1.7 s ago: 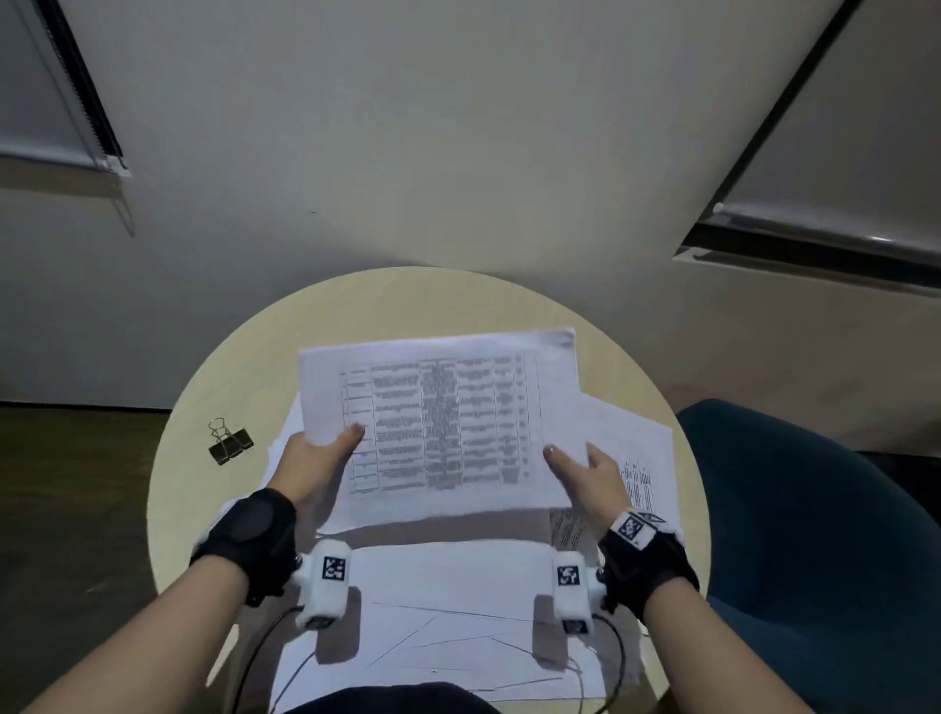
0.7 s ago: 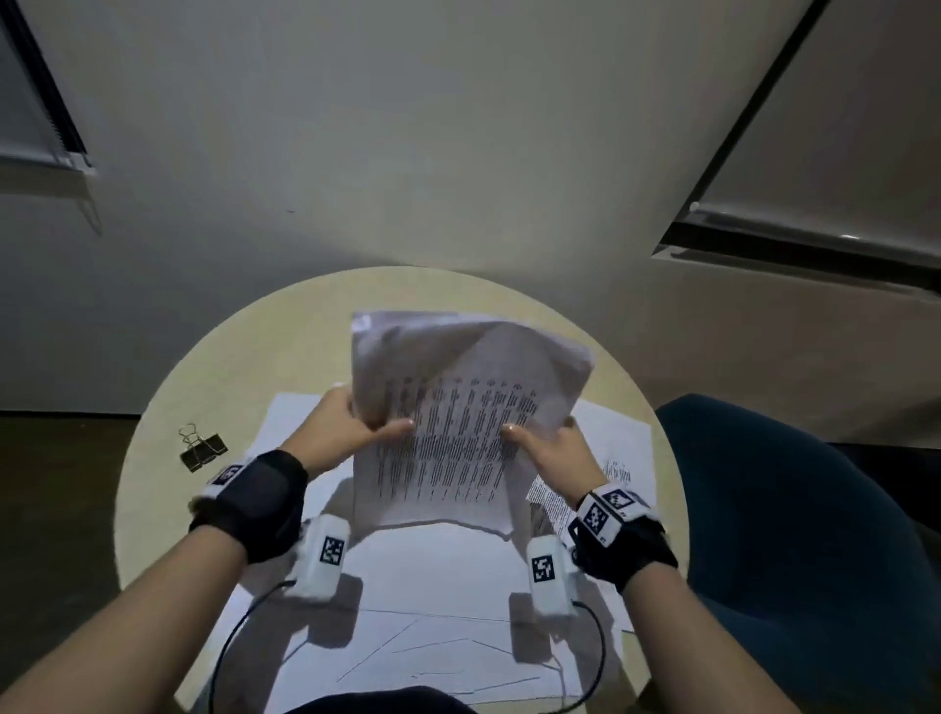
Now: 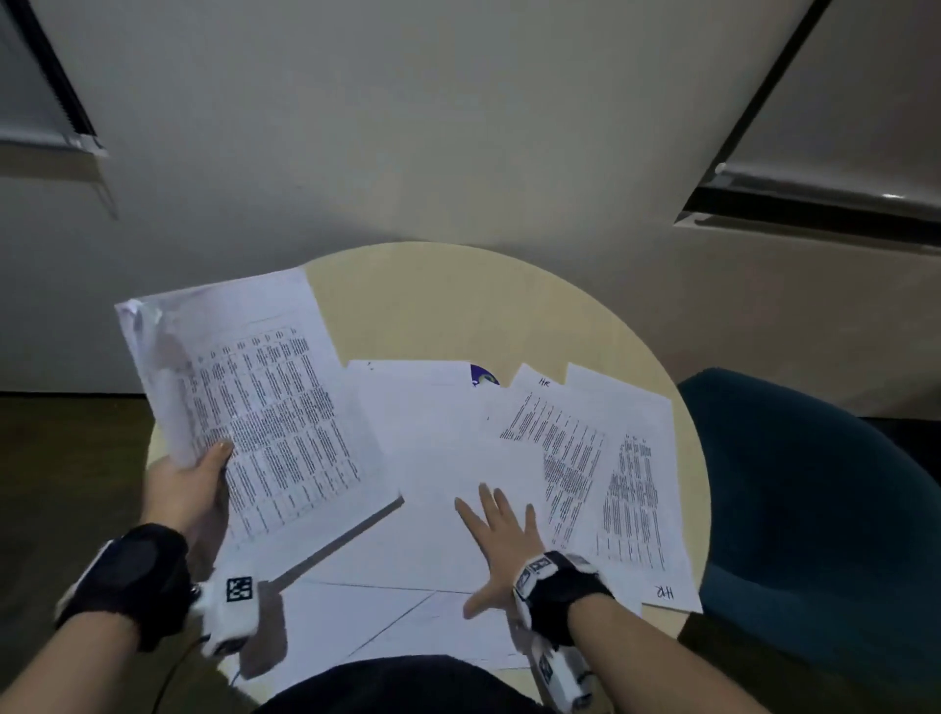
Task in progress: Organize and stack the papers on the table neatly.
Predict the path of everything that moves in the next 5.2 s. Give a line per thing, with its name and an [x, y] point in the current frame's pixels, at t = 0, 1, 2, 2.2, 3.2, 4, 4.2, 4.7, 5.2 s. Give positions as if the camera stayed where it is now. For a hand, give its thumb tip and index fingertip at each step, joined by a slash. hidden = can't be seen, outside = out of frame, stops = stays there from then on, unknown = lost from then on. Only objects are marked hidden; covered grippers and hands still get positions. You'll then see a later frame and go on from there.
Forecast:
stack of printed papers: [262, 417] [218, 425] [365, 462] [364, 504] [344, 496] [393, 511] [387, 509] [361, 499] [332, 507]
few printed sheets: [441, 464] [440, 413] [533, 343] [471, 433] [433, 478] [397, 504] [390, 502] [364, 492] hidden
few printed sheets: hidden hidden hidden hidden hidden [492, 480] [500, 483] [520, 372] [416, 471]
left hand: [228, 442]/[218, 448] [190, 446]/[183, 457] [327, 464]/[321, 483] [353, 507]/[343, 520] [354, 483]/[344, 506] [347, 501]/[332, 513] [344, 491]/[316, 499] [314, 502]/[286, 514] [310, 452]/[300, 490]
right hand: [459, 615]/[456, 499] [518, 491]/[505, 470] [568, 420]/[571, 435] [534, 473]/[536, 492] [486, 530]/[517, 526] [511, 503]/[522, 497] [512, 499]/[542, 506] [631, 393]/[621, 388] [468, 559]/[439, 551]

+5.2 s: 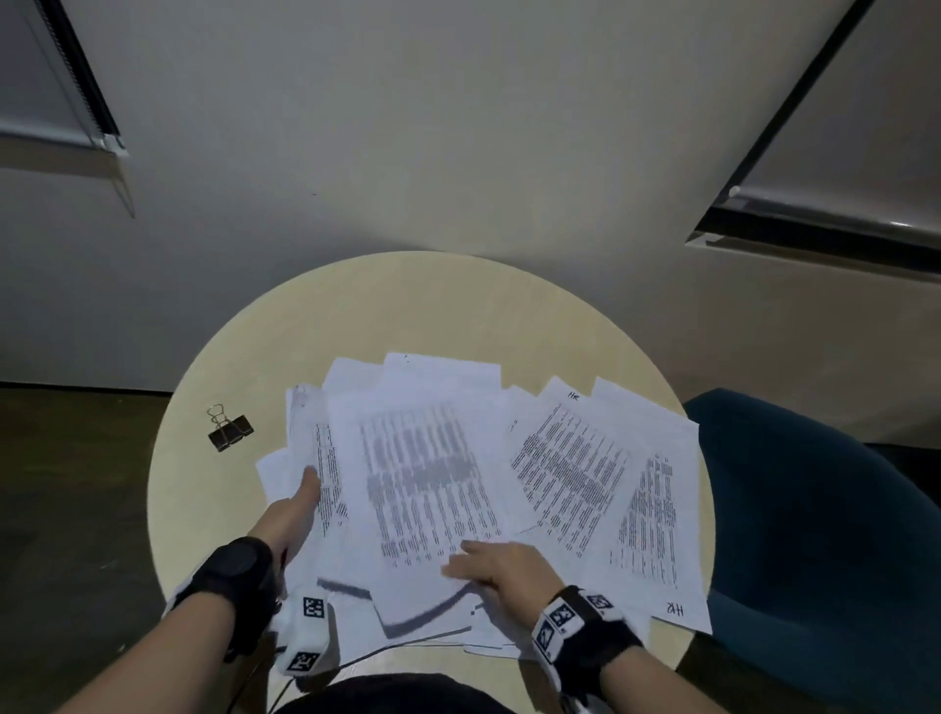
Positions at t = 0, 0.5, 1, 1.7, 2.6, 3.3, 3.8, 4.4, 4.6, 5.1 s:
stack of printed papers: [335, 515] [374, 524] [348, 531] [419, 465] [450, 419] [432, 443] [442, 437] [440, 470] [444, 470] [450, 445]
few printed sheets: [422, 483] [403, 514] [425, 505] [434, 453] hidden hidden hidden hidden hidden hidden
left hand: [317, 459]/[305, 496] [349, 501]/[290, 524] [350, 513]/[307, 525] [377, 468]/[371, 477] [407, 395]/[401, 407] [351, 430]/[329, 392] [349, 446]/[350, 421] [362, 474]/[362, 457] [361, 473]/[362, 458] [400, 438]/[395, 414]
right hand: [471, 575]/[442, 566] [470, 544]/[496, 494] [520, 513]/[536, 532] [483, 495]/[488, 483] [528, 360]/[586, 279] [534, 468]/[538, 454] [534, 462]/[539, 443] [551, 442]/[556, 443] [575, 417]/[566, 419] [510, 440]/[505, 410]

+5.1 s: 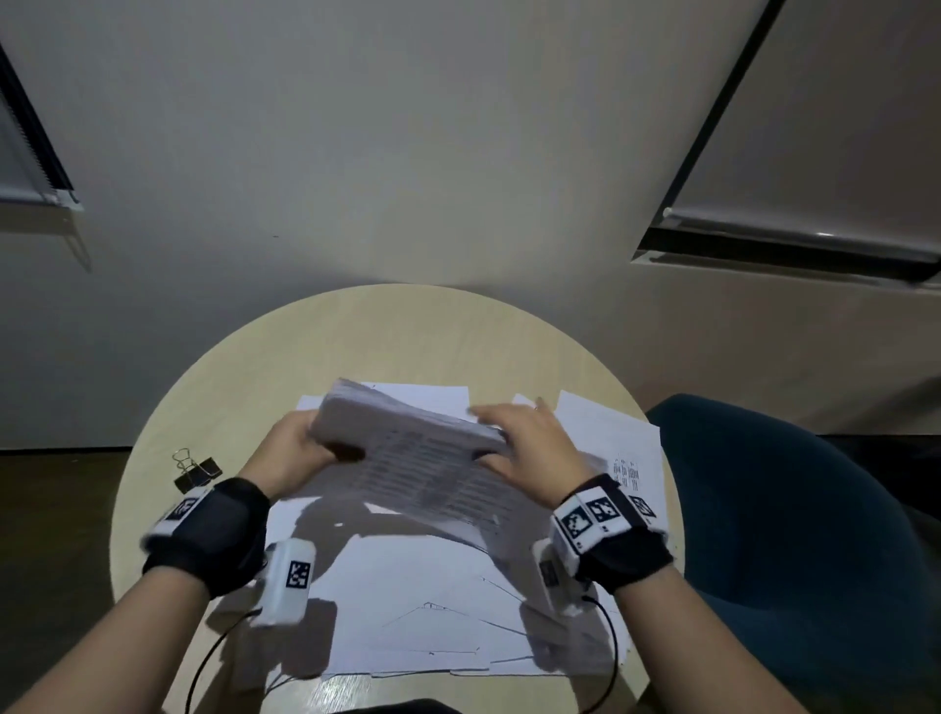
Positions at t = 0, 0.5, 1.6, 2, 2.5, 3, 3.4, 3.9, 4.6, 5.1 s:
stack of printed papers: [419, 464] [422, 398] [379, 557] [372, 556] [371, 556] [369, 556] [368, 555] [368, 553] [326, 553] [321, 551]
printed sheet marked HR: [532, 482] [532, 482] [532, 482] [538, 450] [520, 448] [509, 446] [493, 450] [577, 408] [408, 440] [418, 455]
printed sheet marked HR: [625, 471] [625, 471] [625, 471] [625, 471] [589, 454] [570, 459] [557, 461] [531, 448] stops
left hand: [370, 461]/[364, 438] [382, 398]/[374, 364] [348, 542]/[333, 548] [332, 544]/[316, 565] [333, 545]/[313, 565] [333, 549]/[315, 562] [334, 542]/[316, 558] [336, 537]/[317, 548] [328, 506]/[315, 543] [327, 514]/[315, 547]
right hand: [477, 453]/[470, 425] [473, 408]/[501, 440] [444, 557]/[453, 544] [505, 517]/[592, 534] [508, 553]/[604, 533] [503, 547]/[582, 506] [512, 543]/[573, 527] [624, 475]/[644, 469] [465, 521]/[469, 540] [490, 552]/[509, 551]

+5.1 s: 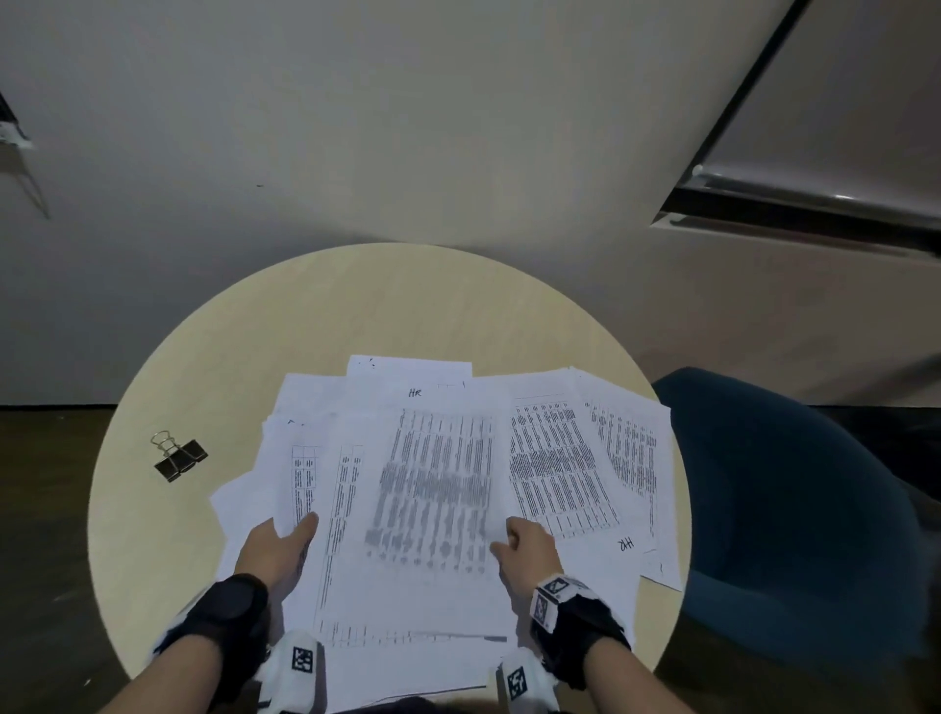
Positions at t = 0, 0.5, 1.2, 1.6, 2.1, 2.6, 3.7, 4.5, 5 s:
stack of printed papers: [316, 545] [367, 555] [339, 551] [342, 551] [291, 562] [338, 544] [342, 540] [354, 543] [395, 420]
printed sheet marked HR: [429, 493] [368, 550] [339, 555] [342, 559] [261, 522] hidden hidden hidden hidden
printed sheet: hidden [470, 505] [502, 502] [481, 348] [357, 522] [345, 520] [341, 516] hidden hidden
printed sheet: hidden hidden hidden [492, 515] [492, 515] [485, 484] [455, 392] [354, 543] [404, 436]
left hand: [322, 506]/[310, 539] [324, 521]/[306, 524] [296, 522]/[269, 530] [301, 532]/[268, 540] [281, 496]/[250, 530] [287, 524]/[268, 535] [286, 523]/[253, 542] [329, 525]/[278, 533] [354, 434]/[322, 451]
right hand: [494, 545]/[516, 548] [481, 520]/[528, 490] [591, 496]/[574, 509] [580, 424]/[579, 389] [423, 627]/[402, 621] [465, 480]/[483, 471] [470, 441]/[465, 418] [426, 541]/[440, 500] [471, 418]/[476, 421]

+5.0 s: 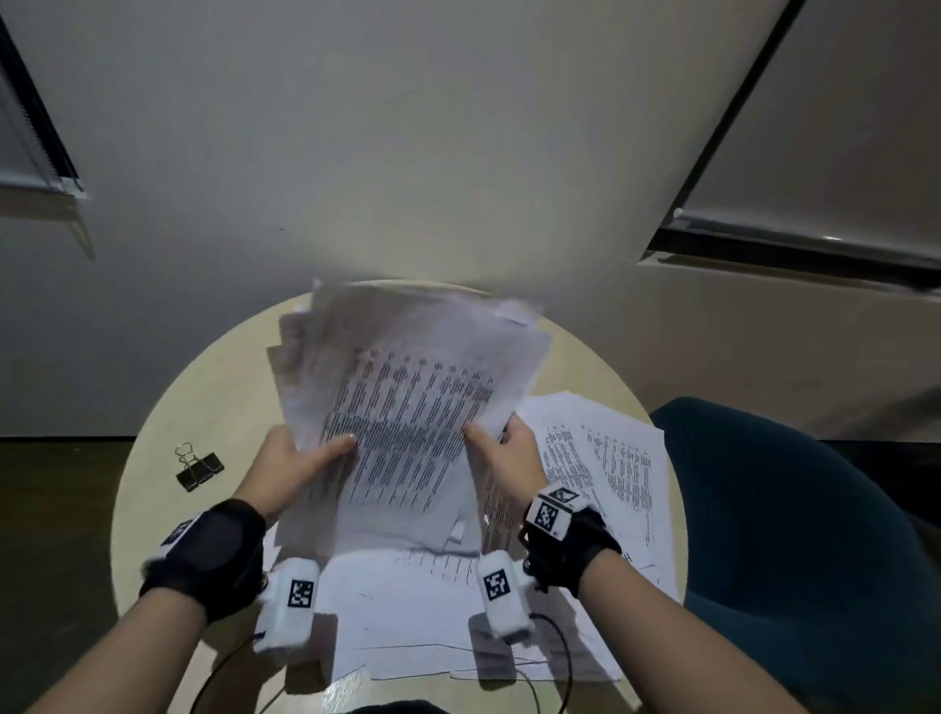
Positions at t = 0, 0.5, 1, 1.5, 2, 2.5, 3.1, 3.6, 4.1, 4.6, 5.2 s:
stack of printed papers: [400, 424] [415, 430] [431, 439] [411, 418] [424, 464] [417, 481] [419, 472] [441, 394] [386, 521] [360, 528] [357, 528]
printed sheet: [407, 427] [418, 435] [432, 444] [412, 423] [425, 466] [417, 482] [418, 474] [441, 395] [385, 519] [360, 519] [357, 519]
printed sheet: [478, 530] [478, 530] [478, 530] [478, 530] [478, 530] [478, 530] [478, 530] [478, 530] [478, 530] [466, 483] [572, 402]
left hand: [363, 435]/[334, 452] [385, 442]/[369, 414] [384, 412]/[379, 427] [328, 424]/[304, 395] [361, 492]/[352, 467] [346, 515]/[346, 498] [343, 514]/[342, 500] [393, 458]/[391, 451] [330, 526]/[306, 525] [302, 543]/[274, 548] [297, 552]/[281, 561]
right hand: [469, 424]/[473, 426] [471, 419]/[488, 400] [492, 369]/[498, 299] [528, 430]/[527, 424] [488, 480]/[518, 467] [496, 529]/[515, 510] [503, 518]/[503, 514] [469, 442]/[464, 447] [440, 510]/[448, 520] [476, 533]/[526, 521] [599, 445]/[580, 452]

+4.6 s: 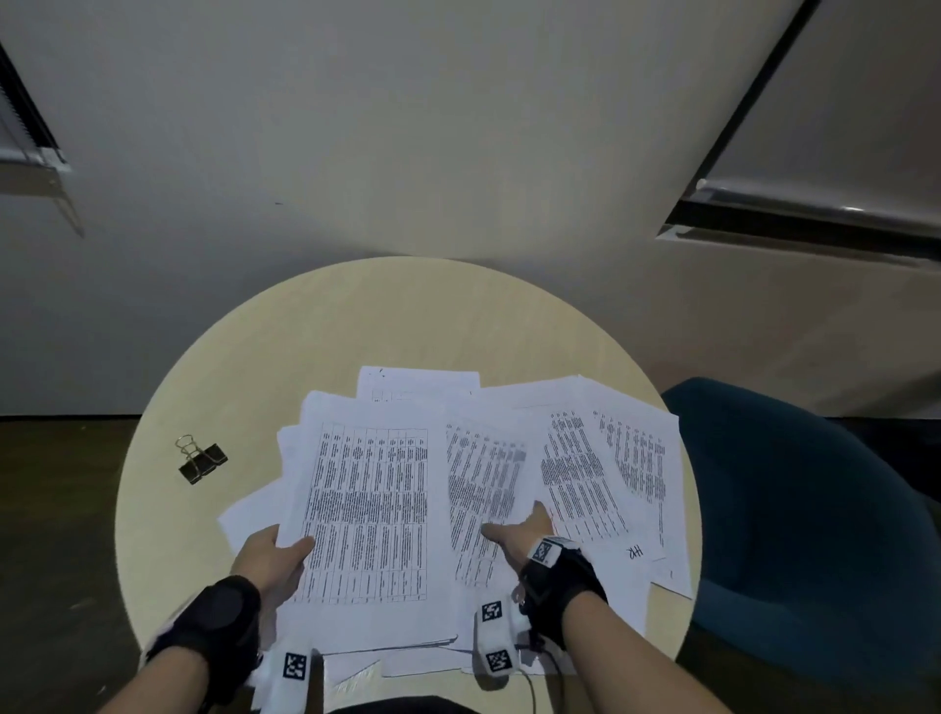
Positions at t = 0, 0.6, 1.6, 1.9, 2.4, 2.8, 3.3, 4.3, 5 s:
stack of printed papers: [368, 518] [365, 520] [359, 533] [368, 543] [365, 540] [344, 559] [376, 544] [353, 562] [380, 546]
printed sheet marked HR: [576, 474] [576, 474] [576, 474] [576, 474] [576, 474] [576, 474] [576, 474] [364, 512] [386, 548]
printed sheet: [482, 501] [601, 414] [359, 515] [366, 533] [356, 547] [310, 552] hidden hidden hidden
printed sheet: hidden [516, 558] [492, 534] [501, 528] [538, 418] [404, 473] [383, 511] hidden hidden
left hand: [309, 535]/[281, 539] [305, 544]/[288, 555] [304, 547]/[302, 560] [315, 561]/[309, 560] [292, 555]/[283, 563] [275, 520]/[284, 551] [311, 543]/[295, 564] [265, 507]/[292, 528] [323, 543]/[295, 552]
right hand: [486, 526]/[536, 511] [616, 439]/[595, 444] [511, 509]/[570, 480] [505, 555]/[539, 517] [614, 422]/[608, 414] [434, 555]/[402, 536] [486, 534]/[511, 484] [411, 496]/[420, 465] [481, 564]/[499, 582]

